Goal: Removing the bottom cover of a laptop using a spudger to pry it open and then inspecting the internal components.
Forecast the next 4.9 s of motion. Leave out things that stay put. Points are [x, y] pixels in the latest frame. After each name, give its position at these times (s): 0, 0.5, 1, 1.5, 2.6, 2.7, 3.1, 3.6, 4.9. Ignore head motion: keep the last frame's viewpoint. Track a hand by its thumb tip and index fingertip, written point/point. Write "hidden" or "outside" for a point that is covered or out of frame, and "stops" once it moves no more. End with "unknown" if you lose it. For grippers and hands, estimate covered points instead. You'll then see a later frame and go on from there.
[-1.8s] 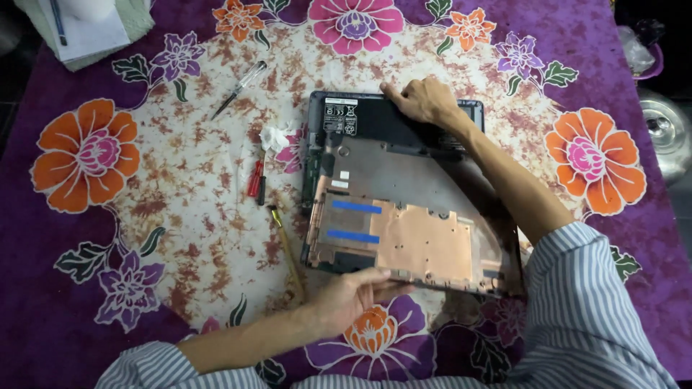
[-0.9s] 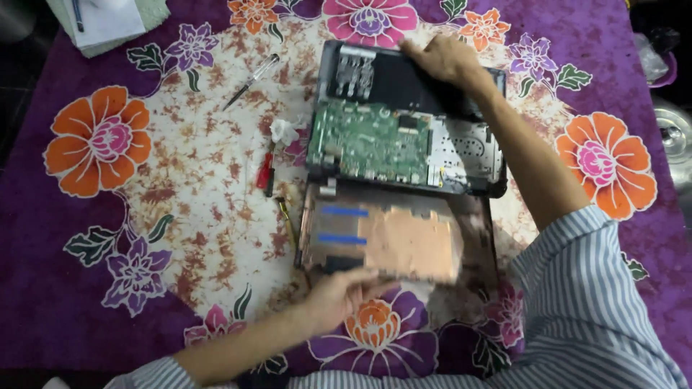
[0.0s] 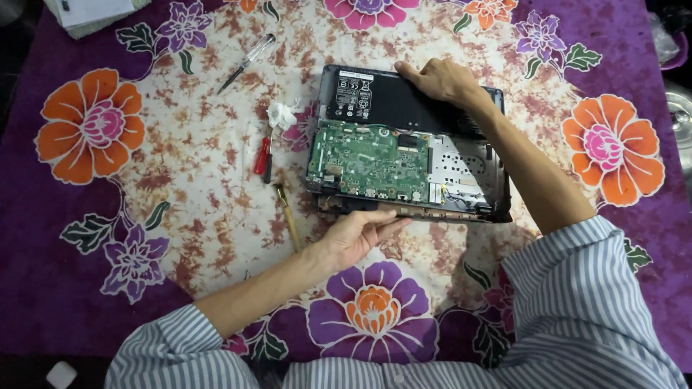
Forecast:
wooden-handled brush: [288, 217] [288, 217] [288, 217] [288, 217] [288, 217] [288, 217] [288, 217] [288, 217] [357, 99]
left hand: [390, 218]/[391, 212] [388, 211]/[389, 205] [388, 216]/[390, 211] [392, 223]/[404, 218] [332, 147]/[324, 106] [334, 146]/[324, 104] [337, 141]/[320, 93] [340, 140]/[320, 98] [317, 68]/[327, 48]
right hand: [397, 65]/[433, 84] [399, 62]/[435, 83] [400, 62]/[430, 87] [407, 64]/[427, 89] [520, 117]/[511, 95] [523, 109]/[515, 87] [514, 99]/[506, 78] [502, 102]/[500, 76] [339, 126]/[338, 115]

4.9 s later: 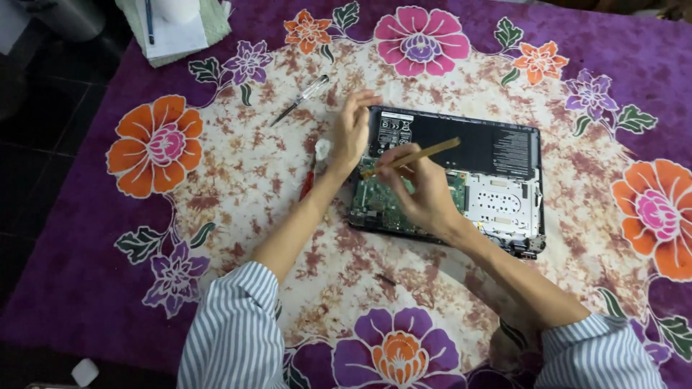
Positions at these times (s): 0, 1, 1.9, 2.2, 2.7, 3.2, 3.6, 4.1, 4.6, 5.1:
wooden-handled brush: [413, 157] [363, 143] [373, 135] [376, 133] [345, 138] [319, 140] [342, 135] [355, 128] [359, 137] [362, 134]
left hand: [365, 110]/[377, 93] [373, 112]/[383, 98] [354, 178]/[357, 166] [351, 180]/[355, 165] [344, 182]/[350, 164] [343, 181]/[335, 156] [343, 182]/[339, 160] [344, 181]/[341, 165] stops
right hand: [384, 170]/[384, 159] [355, 168]/[355, 166] [356, 165]/[359, 163] [356, 168]/[359, 166] [345, 170]/[355, 169] [337, 179]/[345, 175] [348, 167]/[351, 165] [349, 172]/[353, 167] [352, 176]/[351, 172] [354, 170]/[356, 164]

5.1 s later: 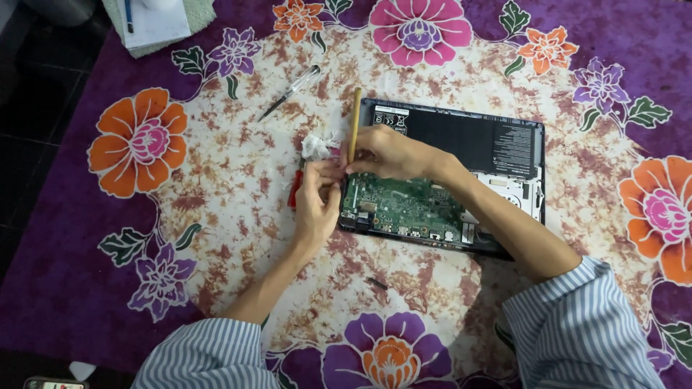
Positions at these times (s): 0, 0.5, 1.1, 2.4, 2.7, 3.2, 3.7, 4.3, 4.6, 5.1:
wooden-handled brush: [353, 132] [352, 149] [358, 151] [351, 143] [351, 131] [359, 127] [374, 102] [379, 112] [366, 120] [369, 114]
left hand: [335, 183]/[333, 170] [336, 183]/[335, 168] [334, 186]/[336, 167] [345, 181]/[338, 172] [344, 181]/[339, 172] [343, 181]/[346, 167] stops
right hand: [343, 172]/[346, 165] [341, 184]/[342, 180] [337, 191]/[336, 186] [344, 157]/[349, 159] [346, 154]/[349, 154] [348, 151]/[350, 150] [352, 133]/[352, 127] [356, 132]/[356, 129] [354, 141]/[351, 135] [353, 143]/[354, 138]

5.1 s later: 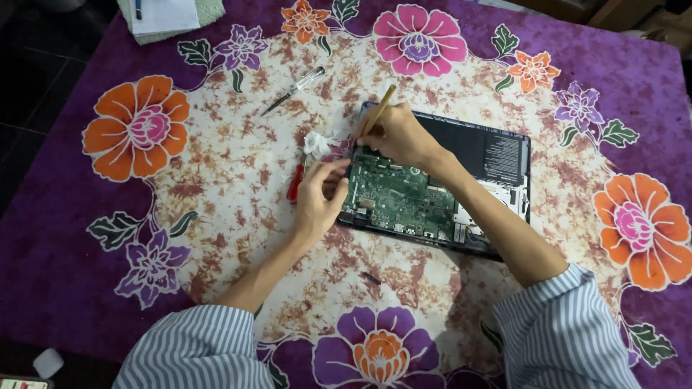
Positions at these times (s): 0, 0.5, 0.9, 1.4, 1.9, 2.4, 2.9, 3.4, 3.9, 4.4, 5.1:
wooden-handled brush: [374, 115] [384, 92] [391, 88] [391, 84] [378, 80] [385, 78] [383, 70] [355, 81] [330, 101] [332, 91] [349, 90]
right hand: [358, 141]/[358, 136] [361, 123]/[363, 115] [367, 118]/[366, 111] [368, 117]/[367, 108] [369, 99]/[365, 99] [373, 91]/[369, 92] [374, 98]/[367, 96] [364, 117]/[365, 110] [357, 133]/[353, 130] [357, 122]/[355, 122] [356, 135]/[362, 127]

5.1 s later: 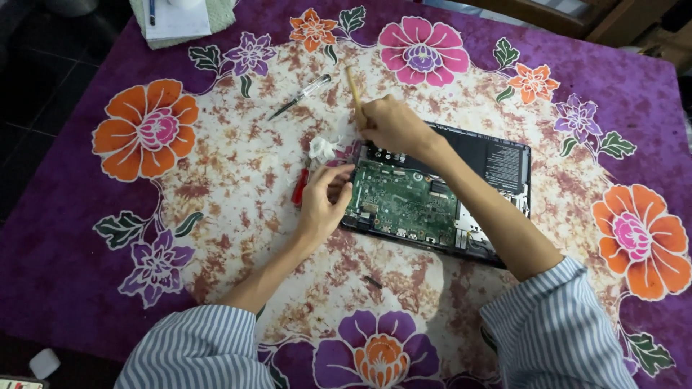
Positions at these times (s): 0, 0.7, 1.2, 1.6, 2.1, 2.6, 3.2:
wooden-handled brush: [356, 97] [359, 94] [373, 98] [402, 72] [404, 72] [414, 79] [450, 76]
right hand: [361, 141]/[367, 133] [353, 136]/[359, 130] [357, 131]/[363, 122] [372, 108]/[376, 106] [385, 110]/[389, 103] [390, 108]/[393, 105] [408, 106]/[415, 107]

